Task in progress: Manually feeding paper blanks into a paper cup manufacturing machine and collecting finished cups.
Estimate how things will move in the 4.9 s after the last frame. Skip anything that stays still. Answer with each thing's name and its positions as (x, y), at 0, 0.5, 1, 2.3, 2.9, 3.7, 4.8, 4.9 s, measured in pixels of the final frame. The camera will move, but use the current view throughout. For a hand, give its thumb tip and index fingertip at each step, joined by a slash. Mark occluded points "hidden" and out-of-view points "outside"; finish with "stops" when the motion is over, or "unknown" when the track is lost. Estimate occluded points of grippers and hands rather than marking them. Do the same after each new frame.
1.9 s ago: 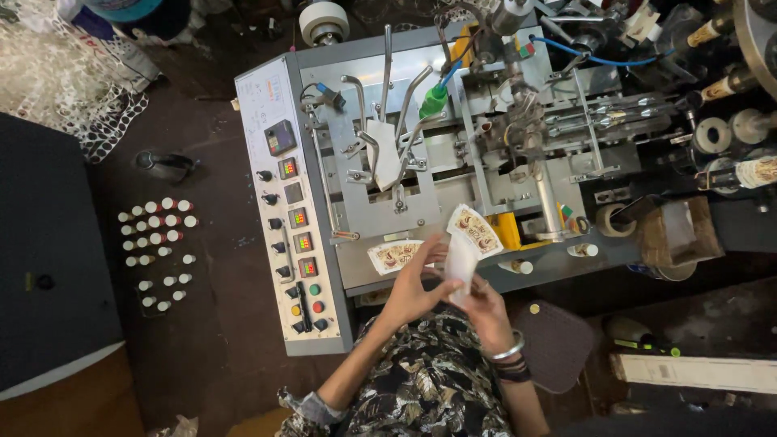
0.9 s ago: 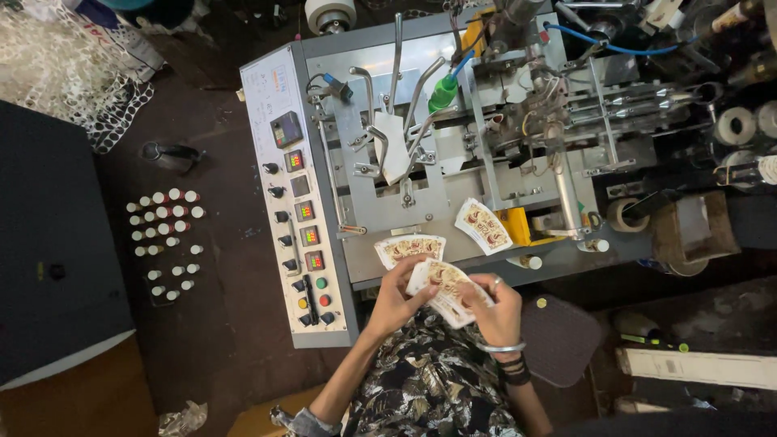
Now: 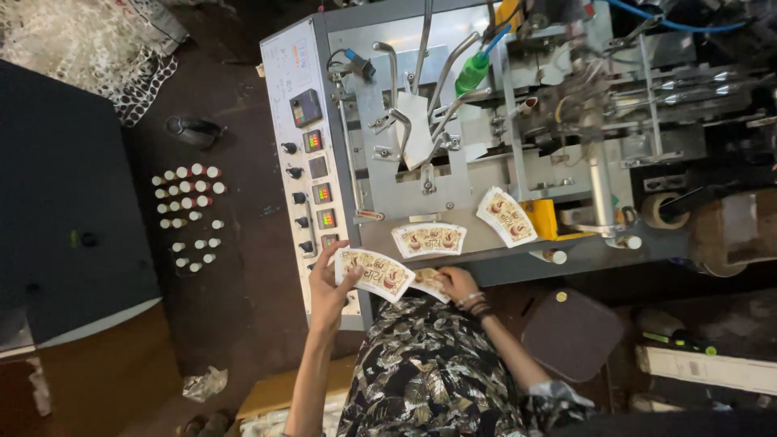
small stack of printed cup blanks: (374, 273) (407, 296) (503, 237) (511, 214) stops
printed paper cup blank: (430, 283) (417, 280) (403, 278) stops
yellow printed paper cup blank: hidden hidden hidden hidden hidden hidden (301, 234) (336, 240)
left hand: (361, 269)/(347, 243) (397, 291)/(389, 265) (374, 293)/(348, 274) (365, 296)/(338, 274) (361, 296)/(333, 277) (362, 296)/(339, 275) (365, 301)/(334, 285) (366, 302)/(334, 286)
right hand: (439, 278)/(440, 273) (443, 295)/(447, 283) (482, 260)/(501, 248) (347, 225)/(354, 193) (320, 157)/(360, 139) (376, 151)/(379, 144) (324, 226)/(310, 201) (368, 244)/(358, 208)

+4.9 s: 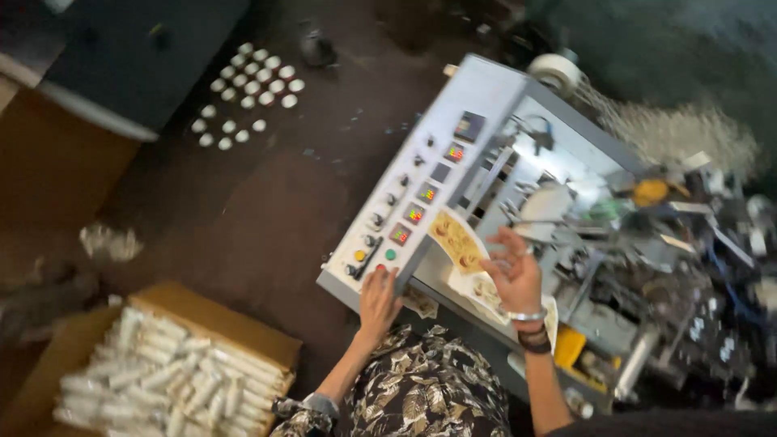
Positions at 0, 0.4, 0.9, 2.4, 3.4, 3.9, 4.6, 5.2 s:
yellow printed paper cup blank: (459, 242) (538, 321) (450, 350) (412, 299) stops
long stack of nested paper cups: hidden hidden hidden hidden hidden outside (679, 396) (663, 386)
left hand: (398, 301)/(393, 269) (404, 301)/(402, 270) (407, 301)/(403, 272) (406, 302)/(403, 271) (424, 353)/(406, 331) (389, 413)/(356, 397) (466, 272)/(463, 266) (522, 173)/(522, 177)
right hand: (483, 264)/(498, 233) (547, 349)/(555, 335) (468, 352)/(468, 342) outside outside outside (630, 367)/(611, 353) (611, 375)/(600, 366)

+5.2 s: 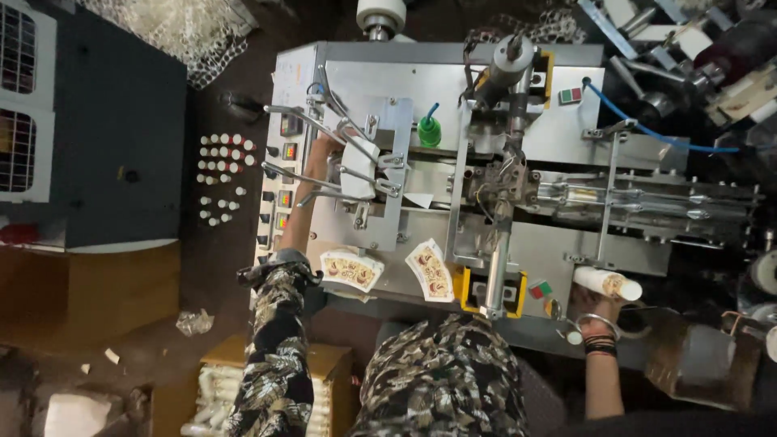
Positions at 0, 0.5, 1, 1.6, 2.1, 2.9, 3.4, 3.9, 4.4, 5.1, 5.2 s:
fanned bunch of yellow cup blanks: hidden hidden hidden hidden hidden hidden hidden (431, 247) (404, 296) (368, 325) (366, 322)
left hand: (329, 137)/(352, 136) (276, 203)/(264, 191) (296, 277)/(272, 269) (299, 292)/(271, 273) stops
right hand: (609, 286)/(599, 279) (625, 334)/(621, 329) (589, 331)/(595, 324) (519, 288)/(521, 278) (425, 195)/(422, 186) (440, 196)/(430, 187) (434, 203)/(437, 198) (462, 248)/(460, 244) (433, 297)/(433, 279) (396, 323)/(396, 306) (394, 326)/(395, 307)

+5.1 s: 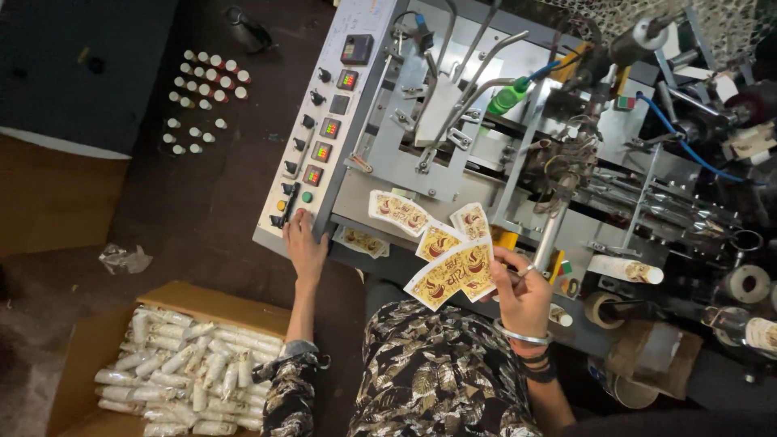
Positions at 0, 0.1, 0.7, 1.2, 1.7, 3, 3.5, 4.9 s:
fanned bunch of yellow cup blanks: (450, 267) (444, 265) (400, 326) (385, 276) (369, 250) stops
right hand: (495, 266)/(491, 251) (490, 268)/(488, 252) (432, 311)/(430, 299) (409, 284)/(409, 277) (384, 254)/(386, 251) (457, 174)/(481, 157) (455, 210)/(466, 200) (340, 154)/(342, 149)

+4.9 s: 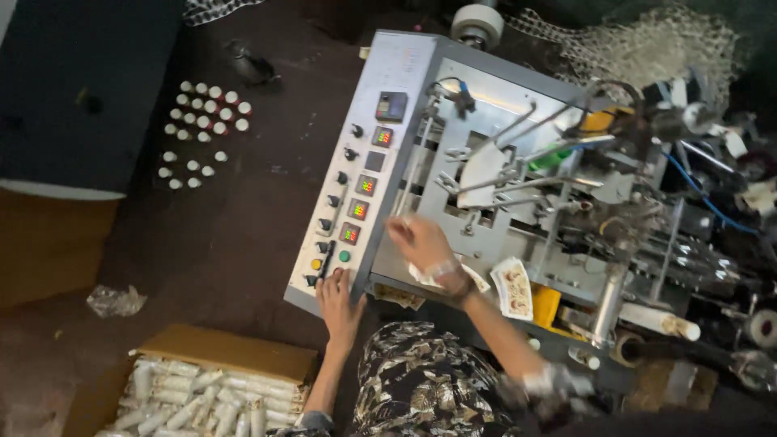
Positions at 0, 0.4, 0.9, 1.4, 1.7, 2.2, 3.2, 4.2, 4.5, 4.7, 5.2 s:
thick stack of printed cup blanks: (432, 277) (432, 277) (432, 277) (432, 277) (432, 277) (432, 277) (432, 277) (432, 277) (432, 277) (432, 277) (456, 277)
white stack of face-down cup blanks: (481, 176) (481, 176) (481, 176) (481, 176) (481, 176) (486, 169) (490, 175) (486, 182) (497, 167) (491, 179) (493, 181)
left hand: (364, 297)/(346, 270) (363, 302)/(343, 275) (355, 272)/(346, 256) (478, 150)/(492, 137) (472, 157)/(486, 150) (485, 167)/(465, 158) (483, 178)/(472, 171) (491, 162)/(472, 173) (497, 147)/(485, 132) (499, 159)/(500, 145) (454, 284)/(454, 250)
right hand: (393, 232)/(393, 224) (347, 163)/(352, 155) (358, 193)/(348, 170) (502, 246)/(504, 240) (509, 227)/(510, 219) (513, 192)/(509, 192) (499, 185)/(501, 189) (495, 180)/(497, 192) (512, 192)/(509, 192) (517, 227)/(515, 223) (452, 294)/(466, 269)

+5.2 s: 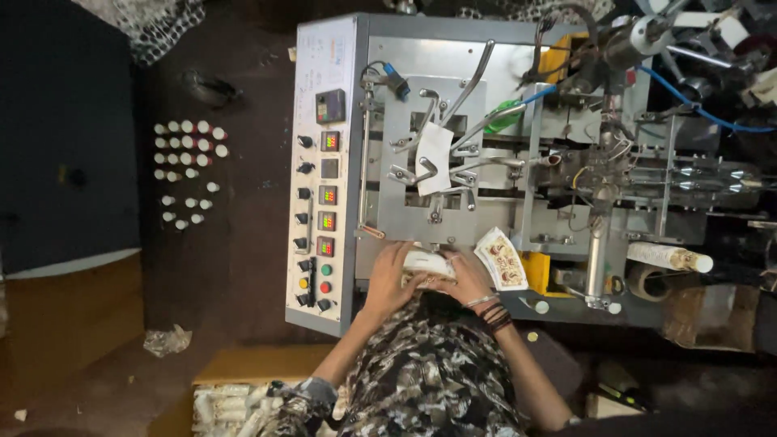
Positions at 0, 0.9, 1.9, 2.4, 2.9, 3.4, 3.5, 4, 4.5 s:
thick stack of printed cup blanks: (429, 263) (443, 276) (455, 285) (460, 320) (455, 288) (416, 336) (417, 332) (439, 278) (439, 281)
left hand: (421, 276)/(411, 243) (421, 296)/(431, 259) (459, 293)/(448, 255) (473, 330)/(466, 271) (467, 305)/(464, 274) (424, 290)/(443, 272) (416, 297)/(432, 264) (431, 294)/(430, 257) (441, 299)/(429, 258)
right hand: (431, 279)/(443, 249) (440, 290)/(451, 266) (444, 322)/(475, 270) (455, 349)/(458, 322) (436, 309)/(445, 283) (433, 363)/(447, 320) (436, 358)/(446, 317) (444, 291)/(457, 266) (435, 320)/(463, 275)

